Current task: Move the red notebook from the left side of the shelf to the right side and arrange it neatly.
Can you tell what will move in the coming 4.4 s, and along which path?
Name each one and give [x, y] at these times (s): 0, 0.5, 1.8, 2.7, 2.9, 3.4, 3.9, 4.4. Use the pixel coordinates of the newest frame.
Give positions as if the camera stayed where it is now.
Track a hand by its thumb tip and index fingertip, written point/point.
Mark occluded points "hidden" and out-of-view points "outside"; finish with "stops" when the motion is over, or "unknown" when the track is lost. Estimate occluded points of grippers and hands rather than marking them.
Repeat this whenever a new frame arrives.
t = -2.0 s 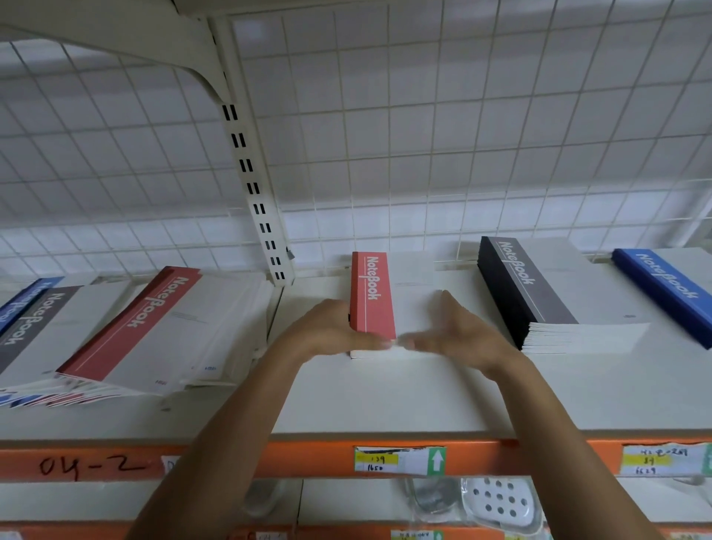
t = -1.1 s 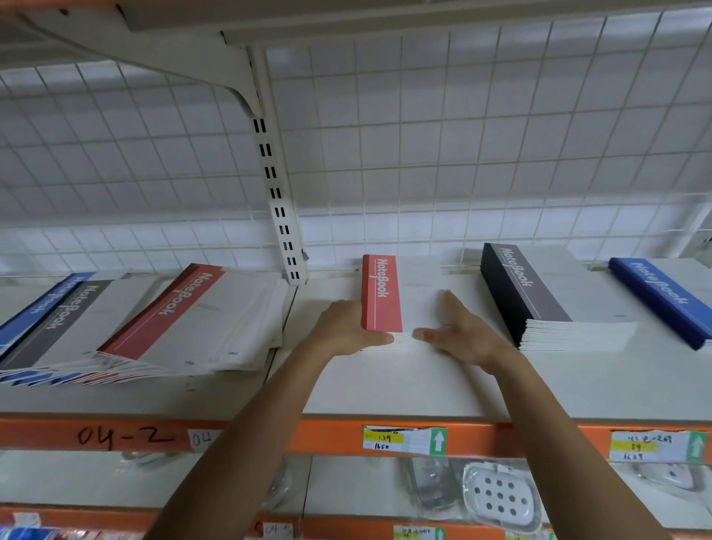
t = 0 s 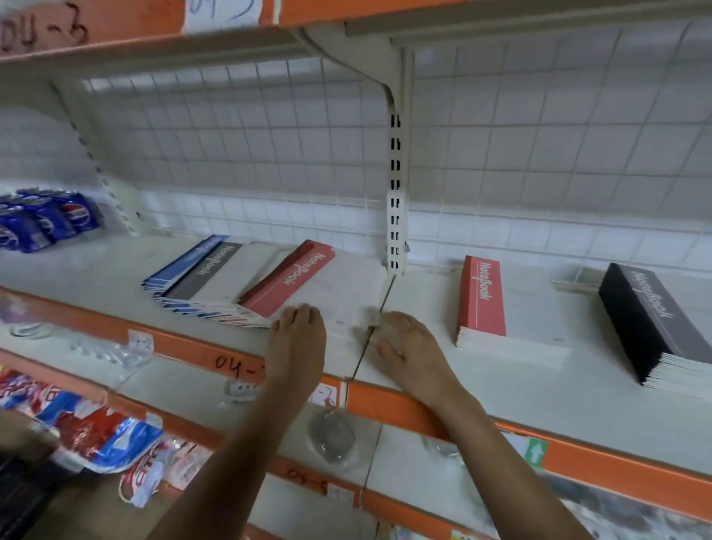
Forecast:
bunch of red notebooks: [320, 287] [390, 315] [404, 320] [439, 289] [473, 280] [494, 314] [505, 291] [520, 273]
left hand: [317, 339]/[317, 304] [336, 322]/[337, 291] [328, 338]/[326, 296] [402, 291]/[389, 268] [430, 291]/[432, 274] [443, 341]/[445, 333] [452, 329]/[454, 314] [479, 289]/[485, 265]
right hand: [374, 332]/[378, 314] [421, 336]/[405, 323] [436, 329]/[424, 315] [468, 313]/[463, 280] [508, 317]/[505, 288] [519, 370]/[516, 337] [546, 352]/[547, 328] [562, 308]/[559, 305]

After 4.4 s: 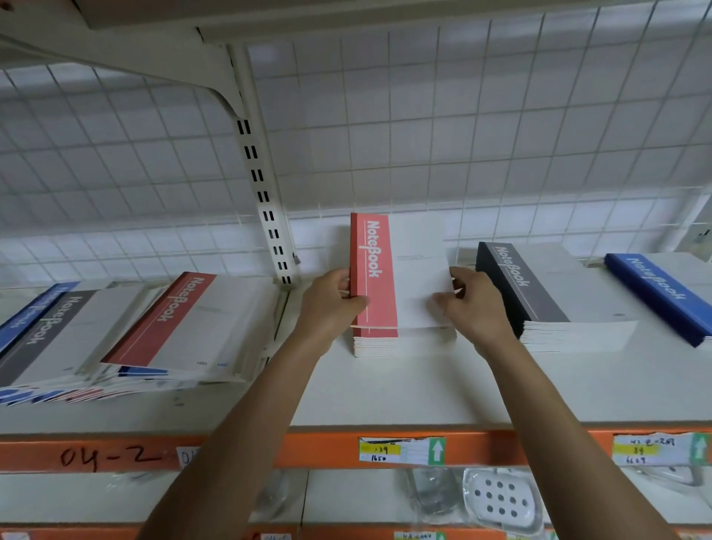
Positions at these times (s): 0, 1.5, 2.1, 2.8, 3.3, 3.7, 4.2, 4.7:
bunch of red notebooks: [400, 272] [403, 295] stops
red notebook: [191, 323] [191, 323] [191, 323] [286, 342] [298, 356] [354, 384] [286, 232] [307, 327]
bunch of blue notebooks: hidden hidden hidden [197, 325] [247, 314] [308, 348] [309, 314] [206, 319]
left hand: [364, 296]/[367, 269] [366, 345]/[347, 303] [204, 386]/[204, 334] [205, 386]/[199, 325] [245, 346]/[247, 323] [284, 378]/[280, 349] [254, 346]/[240, 323] [168, 338]/[150, 321]
right hand: [443, 298]/[440, 295] [387, 318]/[417, 271] [247, 371]/[257, 344] [320, 348]/[303, 330] [318, 323]/[301, 331] [336, 344]/[318, 327] [338, 310]/[331, 293] [330, 310]/[334, 289]

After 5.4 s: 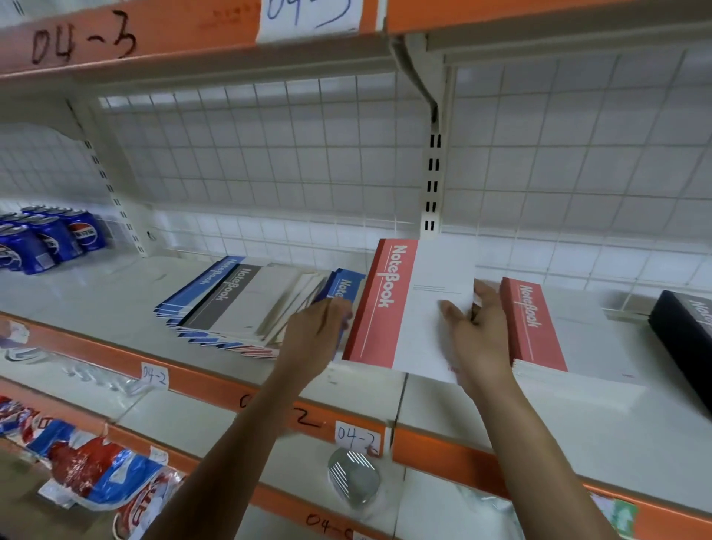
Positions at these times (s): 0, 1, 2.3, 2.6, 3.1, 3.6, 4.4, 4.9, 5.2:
red notebook: [412, 307] [256, 305] stops
bunch of blue notebooks: [347, 295] [347, 295] [428, 351] [459, 364] [451, 367] [463, 373] [586, 362] [580, 358] [708, 334]
left hand: [348, 301]/[349, 311] [223, 307]/[207, 306] [345, 352]/[366, 319] [361, 341]/[370, 332] [397, 363]/[405, 327] [432, 367]/[440, 356] [515, 361]/[525, 355] [520, 394]/[510, 385] [601, 389]/[578, 351]
right hand: [445, 300]/[457, 277] [314, 358]/[329, 306] [446, 357]/[439, 340] [477, 366]/[469, 351] [472, 370]/[468, 352] [494, 339]/[477, 347] [597, 395]/[598, 372] [617, 426]/[613, 410] outside

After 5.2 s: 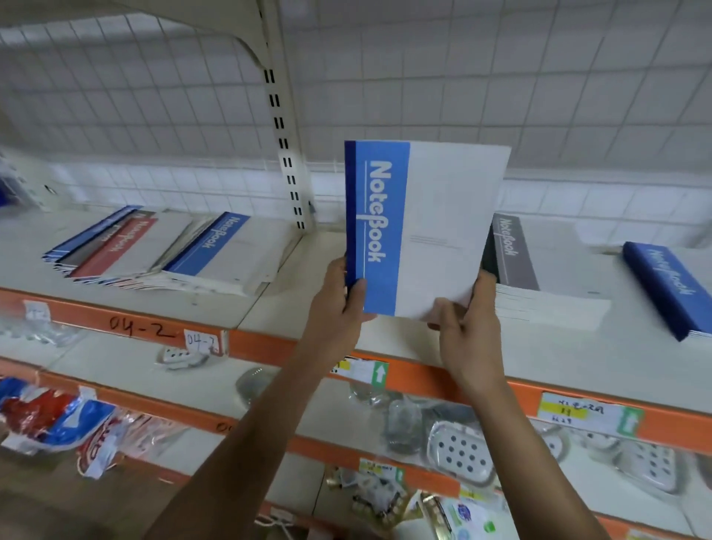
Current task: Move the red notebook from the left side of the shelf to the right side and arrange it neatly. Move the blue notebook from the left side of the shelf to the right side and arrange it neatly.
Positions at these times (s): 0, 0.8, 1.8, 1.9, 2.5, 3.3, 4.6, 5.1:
bunch of blue notebooks: [423, 229] [523, 293] [688, 283] [684, 289] [671, 295] [663, 276] stops
bunch of blue notebooks: [230, 249] [230, 249] [230, 249] [230, 249] [230, 249] [230, 249] [230, 249] [304, 261]
left hand: [362, 281]/[357, 255] [514, 380]/[496, 310] outside outside/[705, 299] outside/[682, 306] outside/[685, 274] [239, 297]/[234, 255] [262, 267]/[279, 273]
right hand: [445, 299]/[455, 273] [553, 395]/[595, 329] outside outside outside outside [283, 303]/[278, 272] [282, 264]/[269, 269]

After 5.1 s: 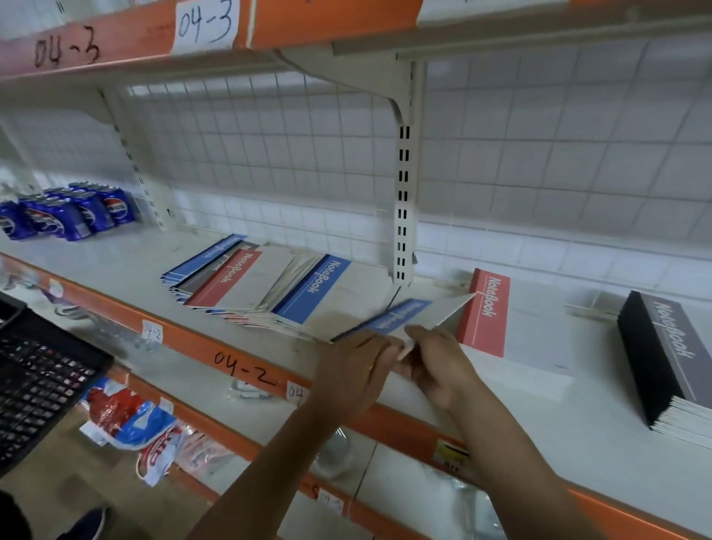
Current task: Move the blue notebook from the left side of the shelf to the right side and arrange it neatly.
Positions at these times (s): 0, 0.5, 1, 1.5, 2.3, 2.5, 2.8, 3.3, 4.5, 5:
bunch of blue notebooks: [406, 317] [420, 335] [421, 326] [410, 340] [499, 299] [530, 322] [533, 362] [515, 348] outside outside
left hand: [390, 336]/[399, 339] [355, 338]/[358, 325] [412, 341]/[407, 357] [362, 332]/[366, 330] [453, 310]/[442, 284] [486, 332]/[486, 306] [502, 359]/[505, 342] [484, 391]/[478, 375] outside outside
right hand: [401, 329]/[388, 333] [436, 346]/[422, 324] [428, 325]/[415, 326] [436, 339]/[425, 325] [525, 353]/[534, 314] [560, 378]/[562, 349] [570, 405]/[573, 372] [570, 429]/[589, 420] outside outside

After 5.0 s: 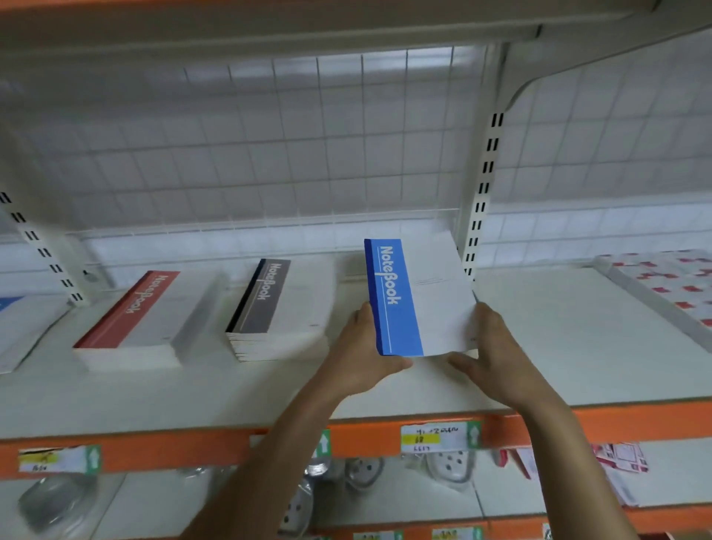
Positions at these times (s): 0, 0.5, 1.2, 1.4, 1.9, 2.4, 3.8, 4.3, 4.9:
bunch of blue notebooks: [22, 323] [22, 323] [22, 323] [22, 323] [22, 323] [22, 323] [101, 332] [105, 348] [120, 359]
left hand: [418, 360]/[402, 306] [420, 344]/[404, 306] [423, 350]/[405, 313] [425, 349]/[405, 314] [369, 293]/[367, 279] [192, 306]/[193, 285] outside outside outside
right hand: [442, 352]/[460, 318] [446, 334]/[463, 314] [440, 347]/[464, 311] [439, 346]/[464, 310] [395, 305]/[394, 279] [203, 319]/[197, 287] [45, 354]/[14, 345] [35, 343]/[18, 341] [46, 367]/[49, 355]

